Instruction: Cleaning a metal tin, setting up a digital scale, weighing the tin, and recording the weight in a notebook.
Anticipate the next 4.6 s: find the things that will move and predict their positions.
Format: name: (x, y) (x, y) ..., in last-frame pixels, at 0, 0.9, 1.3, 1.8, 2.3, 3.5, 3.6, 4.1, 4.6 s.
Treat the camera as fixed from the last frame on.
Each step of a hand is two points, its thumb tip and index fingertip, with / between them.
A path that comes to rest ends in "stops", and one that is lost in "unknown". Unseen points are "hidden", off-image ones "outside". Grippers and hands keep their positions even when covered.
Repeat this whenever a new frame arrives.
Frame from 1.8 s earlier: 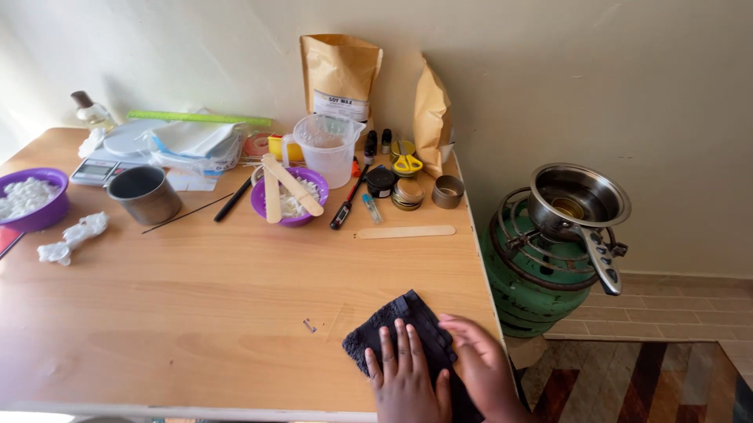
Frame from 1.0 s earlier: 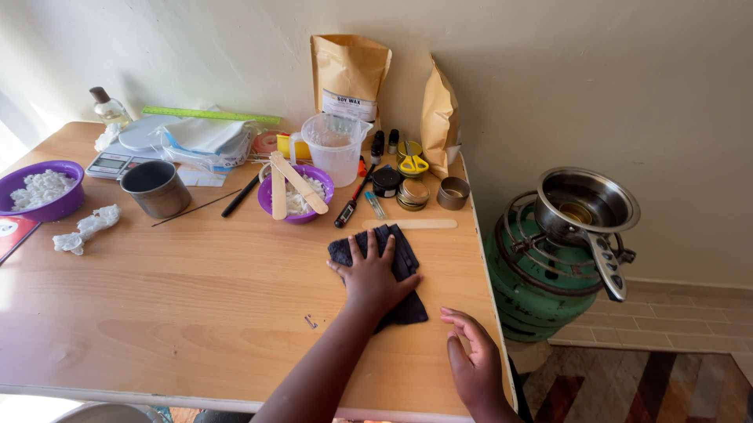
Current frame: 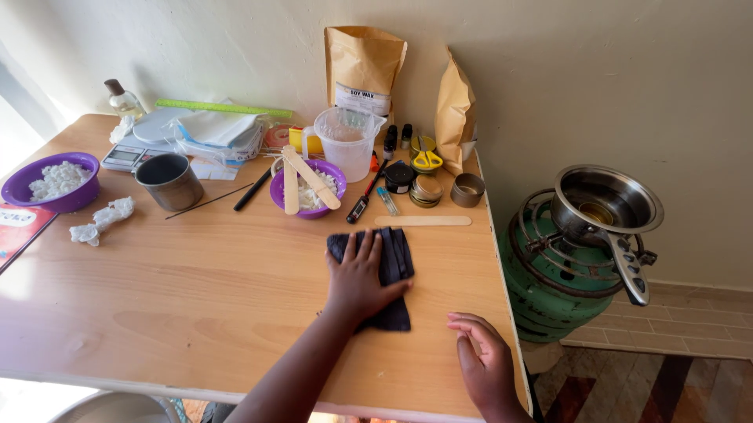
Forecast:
dark cloth: (374, 277) (404, 343) (336, 291) (206, 287) (233, 322) (8, 307) (11, 304) (36, 279) (28, 275)
left hand: (412, 285)/(378, 237) (421, 339)/(425, 293) (344, 291)/(350, 255) (220, 280)/(205, 252) (263, 326)/(234, 296) (38, 302)/(43, 274) (39, 295)/(41, 271) (48, 267)/(45, 250) (48, 264)/(41, 257)
right hand: (464, 335)/(447, 327) (415, 322)/(417, 287) (337, 274)/(344, 245) (216, 272)/(191, 246) (267, 323)/(258, 296) (31, 314)/(34, 292) (32, 305)/(36, 286) (180, 140)/(179, 139) (241, 139)/(239, 139)

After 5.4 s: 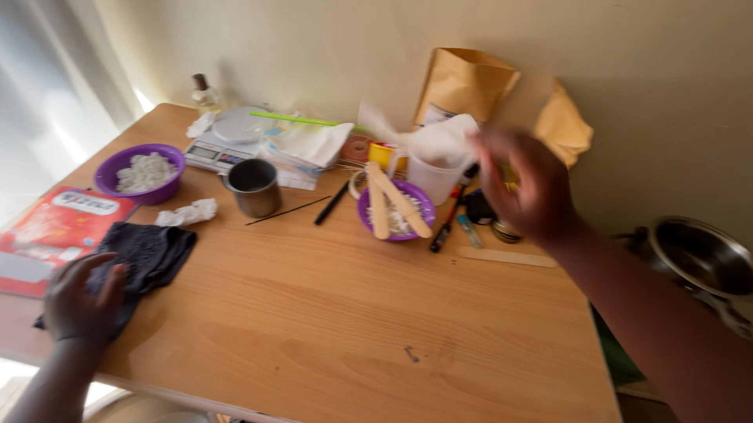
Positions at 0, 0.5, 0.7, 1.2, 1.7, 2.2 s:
white paper napkin: (424, 135) (537, 373) (563, 387) (546, 356) (473, 347) (600, 401)
left hand: (121, 268)/(112, 259) (371, 328)/(375, 315) (489, 348)/(495, 334) (409, 287)/(413, 278) (402, 286)/(408, 277) (415, 290)/(422, 281)
right hand: (484, 157)/(474, 144) outside/(578, 409) (591, 389)/(550, 379) (492, 358)/(498, 314) (429, 360)/(413, 323) (550, 398)/(541, 354)

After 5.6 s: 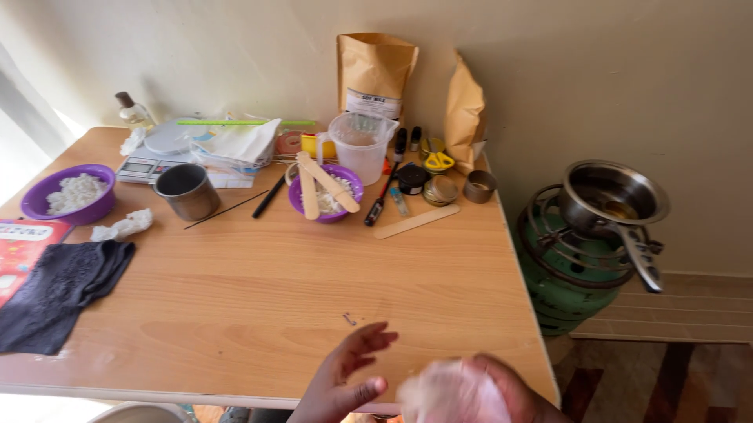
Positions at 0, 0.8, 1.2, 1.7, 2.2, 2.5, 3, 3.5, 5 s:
white paper napkin: (449, 394) (438, 310) (439, 326) (428, 330) (437, 322) (434, 313) (422, 305) (393, 283) (163, 265)
left hand: (381, 381)/(386, 328) (409, 306)/(408, 304) (388, 304)/(413, 280) (487, 351)/(448, 296) (471, 352)/(461, 330) (428, 316)/(417, 289) (459, 341)/(445, 302) (428, 309)/(412, 279) (222, 240)/(180, 244)
right hand: (480, 348)/(430, 358) (473, 294)/(466, 289) (491, 316)/(484, 326) (478, 309)/(470, 306) (492, 312)/(486, 301) (464, 339)/(450, 321) (474, 338)/(453, 333) (487, 334)/(470, 336) (479, 332)/(465, 335)

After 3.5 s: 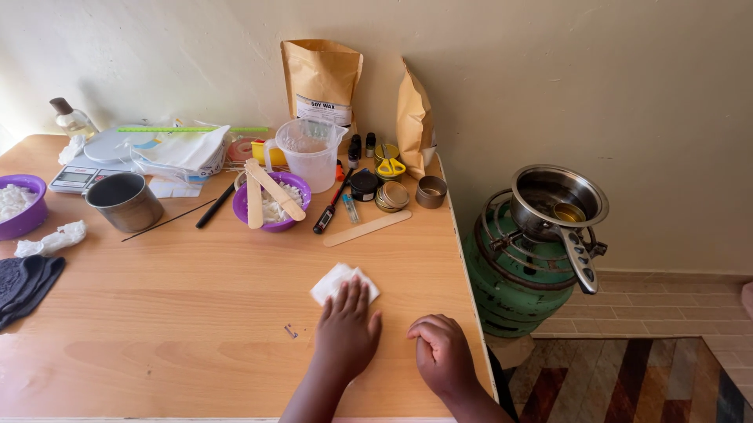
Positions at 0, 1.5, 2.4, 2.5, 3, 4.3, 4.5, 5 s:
white paper napkin: (345, 290) (102, 280) (86, 277) stops
left hand: (376, 315)/(362, 285) (161, 252)/(118, 257) (122, 255)/(121, 253) (142, 252)/(142, 256) (284, 239)/(290, 240) (214, 256)/(208, 255) (121, 256)/(109, 252) (17, 143)/(13, 142)
right hand: (427, 338)/(411, 341) (423, 336)/(409, 340) (421, 337)/(406, 342) (422, 337)/(406, 341) (424, 347)/(407, 351) (415, 336)/(397, 341) (331, 277)/(311, 284) (107, 128)/(105, 131)

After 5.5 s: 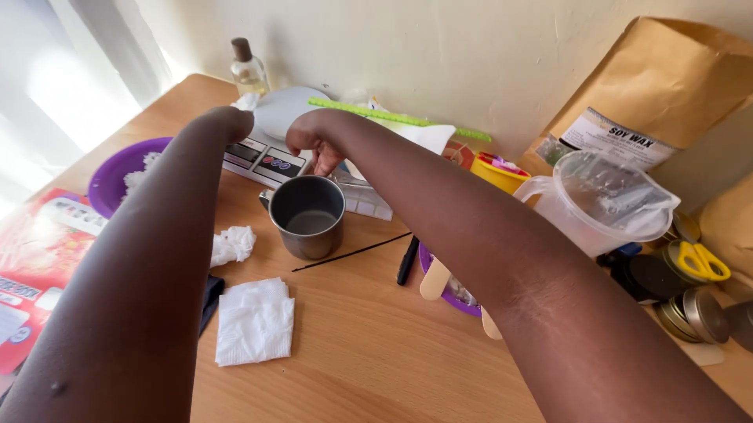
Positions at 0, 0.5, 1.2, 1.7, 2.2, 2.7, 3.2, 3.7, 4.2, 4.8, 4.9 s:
white digital scale: (277, 135) (264, 109) (392, 184) outside outside outside outside outside outside outside outside
left hand: (249, 114)/(234, 124) (225, 77)/(214, 90) (255, 256)/(242, 236) outside outside outside outside outside outside outside outside
right hand: (287, 153)/(311, 159) (288, 121)/(281, 120) (443, 277)/(437, 204) outside outside outside outside outside outside outside outside

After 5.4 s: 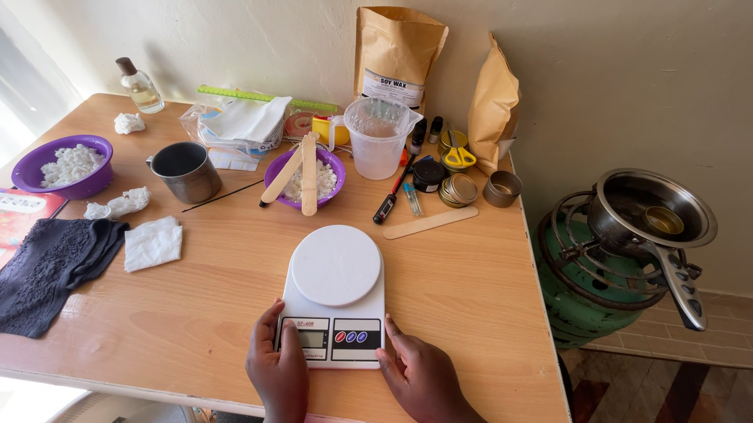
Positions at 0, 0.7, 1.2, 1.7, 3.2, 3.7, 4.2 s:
white paper napkin: (153, 243) (153, 243) (153, 243) (234, 281) (435, 335) stops
wooden craft stick: (431, 222) (440, 232) (483, 374) (552, 367) (658, 205) (670, 208) (693, 205)
small gold metal tin: (662, 221) (662, 221) (662, 221) (662, 221) (623, 205) (624, 188) (658, 169)
left hand: (286, 327)/(284, 307) (293, 336)/(300, 326) (242, 290)/(243, 277) (213, 294)/(217, 284) (456, 360)/(453, 355) stops
right hand: (382, 353)/(387, 315) (400, 279)/(405, 248) (472, 403)/(463, 385) (577, 406)/(580, 383) (684, 212)/(692, 207) (698, 229)/(711, 225) (711, 232)/(724, 226)

